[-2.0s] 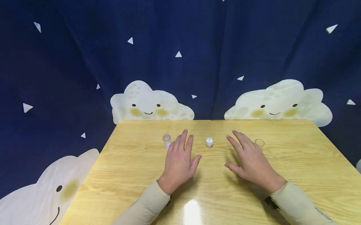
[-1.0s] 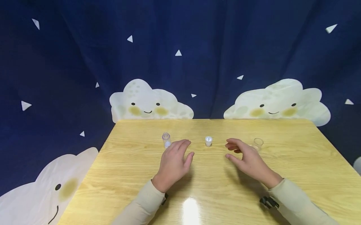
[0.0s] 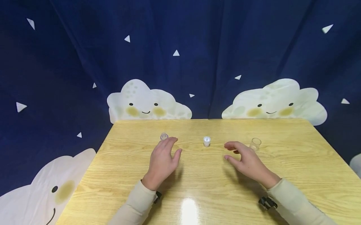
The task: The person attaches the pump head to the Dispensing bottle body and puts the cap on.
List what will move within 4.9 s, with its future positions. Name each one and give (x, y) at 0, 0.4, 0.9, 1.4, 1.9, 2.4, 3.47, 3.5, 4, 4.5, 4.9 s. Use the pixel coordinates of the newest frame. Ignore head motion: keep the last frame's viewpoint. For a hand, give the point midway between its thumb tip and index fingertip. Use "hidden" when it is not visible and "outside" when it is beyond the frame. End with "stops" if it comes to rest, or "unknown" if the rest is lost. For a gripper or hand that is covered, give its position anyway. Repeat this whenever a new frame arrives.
left hand: (181, 144) (172, 139) (169, 137) (165, 138) (165, 138) (166, 139) (168, 143) (168, 143) (168, 142) (168, 143) (166, 140)

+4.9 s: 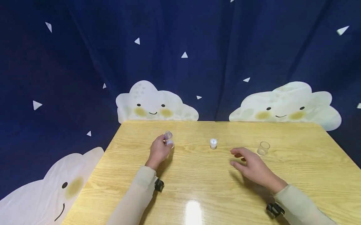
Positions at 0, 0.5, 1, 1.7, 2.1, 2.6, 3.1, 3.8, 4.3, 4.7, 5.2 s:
clear dispensing bottle body: (169, 139) (171, 138) (176, 138) (188, 141) (192, 144) (191, 145) (191, 145) (194, 146) stops
left hand: (172, 141) (174, 140) (179, 139) (189, 144) (193, 146) (193, 147) (192, 146) (195, 148) stops
right hand: (232, 157) (232, 156) (234, 155) (232, 153) (232, 154) (233, 150) (234, 150) (232, 147) (230, 150) (229, 146) (227, 143)

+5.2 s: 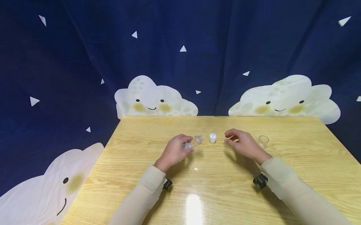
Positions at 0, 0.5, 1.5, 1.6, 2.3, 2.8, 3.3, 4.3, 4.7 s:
right hand: (226, 138) (225, 136) (217, 134) (217, 134) (215, 135) (214, 138) (215, 138) (220, 139) (220, 140)

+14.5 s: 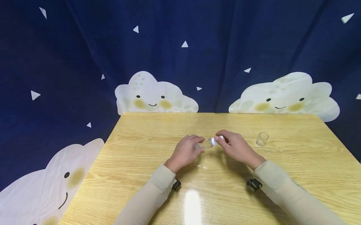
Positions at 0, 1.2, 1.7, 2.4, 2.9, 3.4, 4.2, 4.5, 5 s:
right hand: (217, 137) (221, 140) (219, 142) (222, 138) (221, 142) (220, 144) (222, 138) (223, 140) (222, 143)

